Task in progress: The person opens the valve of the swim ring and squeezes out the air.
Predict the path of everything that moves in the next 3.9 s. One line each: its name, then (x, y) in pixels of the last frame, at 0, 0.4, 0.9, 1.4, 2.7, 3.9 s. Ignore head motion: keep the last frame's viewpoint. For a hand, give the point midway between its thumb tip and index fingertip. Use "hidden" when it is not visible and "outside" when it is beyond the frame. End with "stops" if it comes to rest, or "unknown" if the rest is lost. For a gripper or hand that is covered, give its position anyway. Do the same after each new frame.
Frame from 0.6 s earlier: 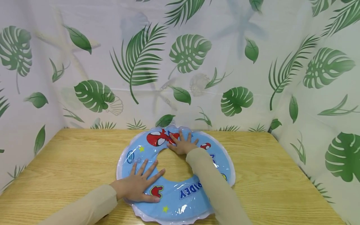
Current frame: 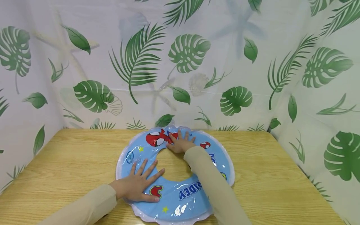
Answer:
right hand: (174, 137) (161, 137) unknown

